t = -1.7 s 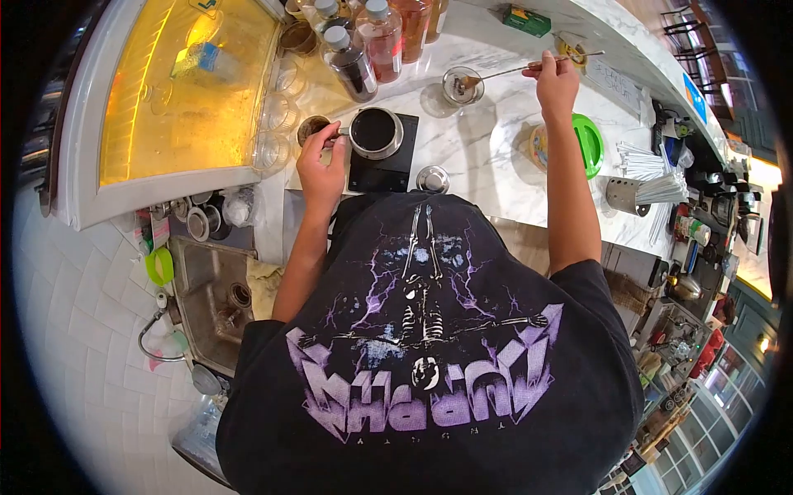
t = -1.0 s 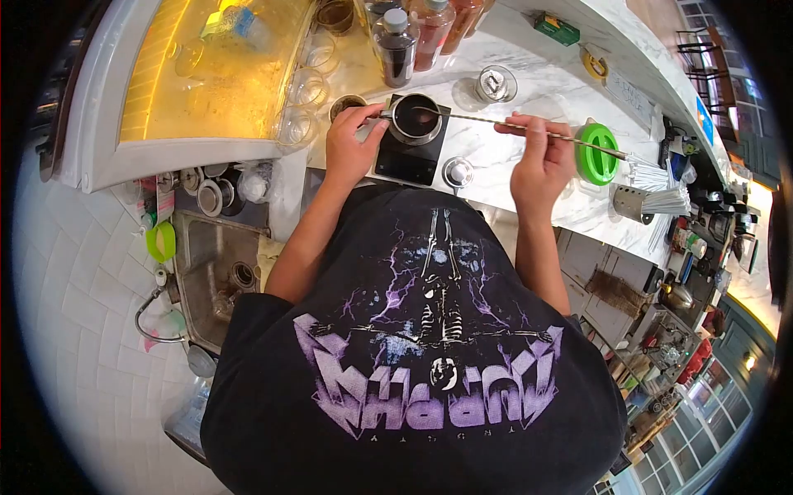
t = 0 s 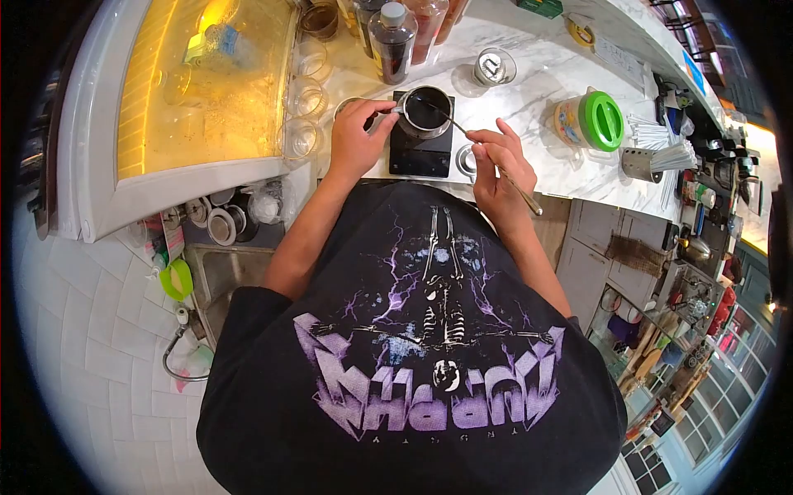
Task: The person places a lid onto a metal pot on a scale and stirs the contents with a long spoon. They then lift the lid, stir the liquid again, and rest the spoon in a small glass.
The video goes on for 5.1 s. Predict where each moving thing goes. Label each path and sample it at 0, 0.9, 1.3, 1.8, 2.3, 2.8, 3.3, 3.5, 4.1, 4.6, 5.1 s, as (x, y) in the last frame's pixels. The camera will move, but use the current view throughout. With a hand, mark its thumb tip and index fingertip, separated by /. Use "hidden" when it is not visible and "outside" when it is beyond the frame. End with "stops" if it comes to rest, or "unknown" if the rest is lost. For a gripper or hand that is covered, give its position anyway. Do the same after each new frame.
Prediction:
long metal bar spoon: (481, 145) (469, 169) (467, 169) (465, 168) (475, 149) (466, 156) (465, 163) (465, 164) (464, 175) stops
right hand: (470, 145)/(480, 151) (461, 165)/(468, 173) (459, 169)/(468, 176) (457, 168)/(466, 177) (466, 150)/(474, 153) (458, 162)/(467, 164) (456, 167)/(467, 169) (456, 169)/(466, 171) stops

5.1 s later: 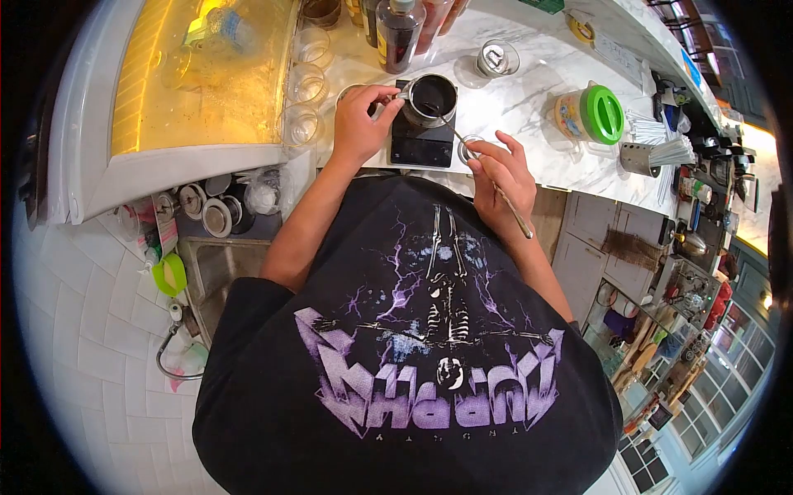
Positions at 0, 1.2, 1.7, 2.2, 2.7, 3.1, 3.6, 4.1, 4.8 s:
long metal bar spoon: (476, 160) (477, 158) (493, 141) (481, 141) (478, 154) (477, 156) (477, 156) (487, 138) (480, 141)
right hand: (466, 159)/(477, 162) (468, 157)/(478, 163) (483, 142)/(491, 147) (470, 145)/(479, 146) (466, 155)/(477, 158) (466, 157)/(478, 160) (466, 157)/(476, 161) (472, 136)/(482, 137) (470, 144)/(482, 145)

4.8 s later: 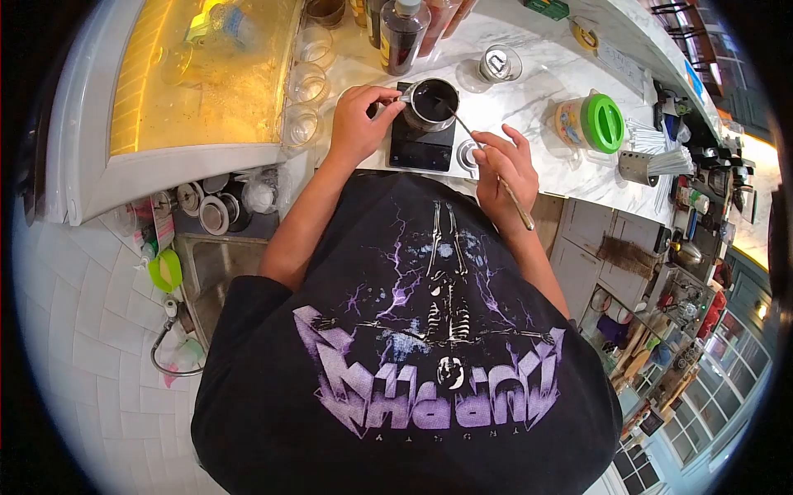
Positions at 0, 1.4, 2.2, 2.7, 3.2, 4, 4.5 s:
long metal bar spoon: (481, 148) (475, 154) (475, 158) (472, 160) (470, 167) stops
right hand: (470, 151)/(482, 153) (463, 157)/(474, 157) (463, 162)/(476, 162) (460, 164)/(473, 164) (455, 167)/(470, 168) (458, 171)/(472, 174) (459, 173)/(473, 177)

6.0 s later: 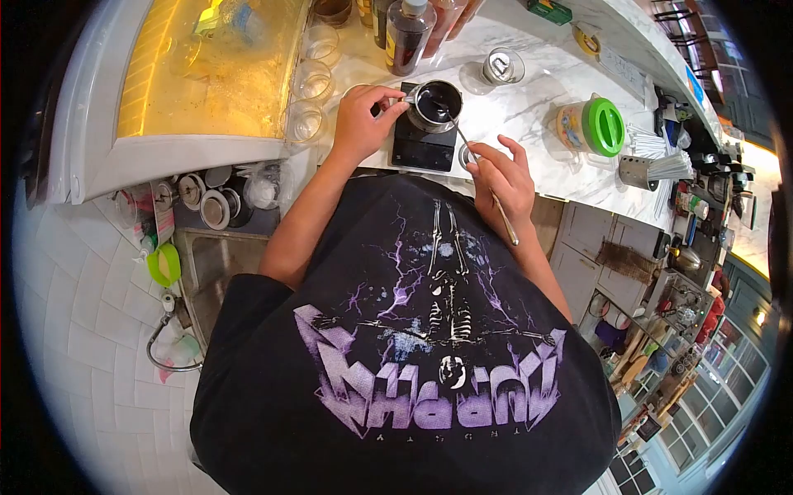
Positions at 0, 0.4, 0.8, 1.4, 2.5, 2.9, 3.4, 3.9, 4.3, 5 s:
long metal bar spoon: (476, 161) (473, 167) (474, 167) (477, 157) (502, 129) (504, 133) (507, 124) (505, 140) (509, 132) (502, 149)
right hand: (465, 165)/(478, 167) (464, 170)/(477, 174) (463, 173)/(476, 176) (469, 161)/(478, 164) (496, 133)/(502, 137) (498, 135)/(505, 138) (501, 128)/(506, 130) (498, 140)/(504, 144) (502, 134)/(506, 137) (496, 151)/(502, 154)

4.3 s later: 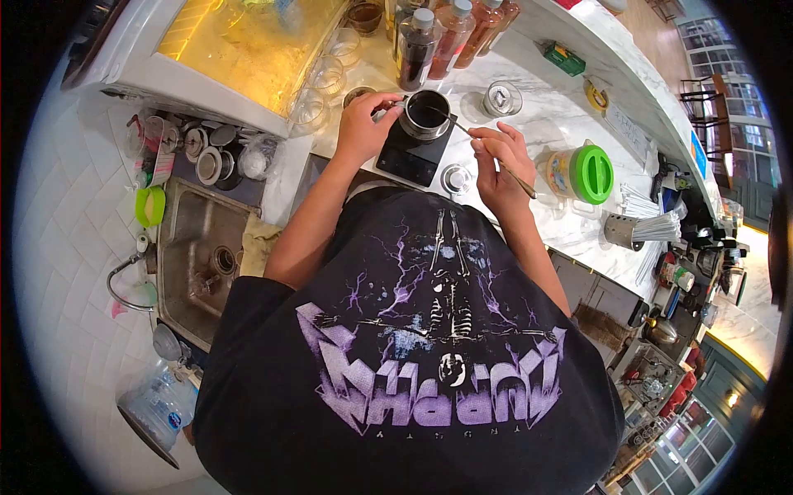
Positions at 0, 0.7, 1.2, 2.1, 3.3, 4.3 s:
long metal bar spoon: (478, 140) (469, 155) (476, 137) (472, 154) (473, 147) (477, 138)
right hand: (471, 142)/(475, 144) (462, 156)/(468, 159) (469, 143)/(477, 146) (463, 159)/(474, 160) (466, 147)/(473, 151) (467, 140)/(473, 142)

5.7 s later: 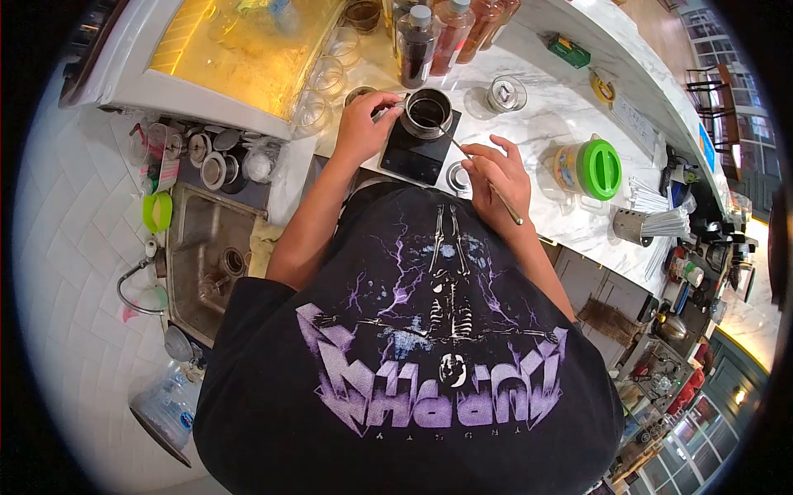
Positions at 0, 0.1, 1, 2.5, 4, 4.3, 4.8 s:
long metal bar spoon: (471, 160) (471, 160) (473, 146) (499, 123) (490, 138) (482, 141) (477, 143)
right hand: (464, 162)/(470, 163) (464, 162)/(471, 165) (466, 147)/(473, 152) (491, 121)/(491, 119) (486, 137)/(489, 142) (474, 140)/(479, 142) (471, 143)/(475, 147)

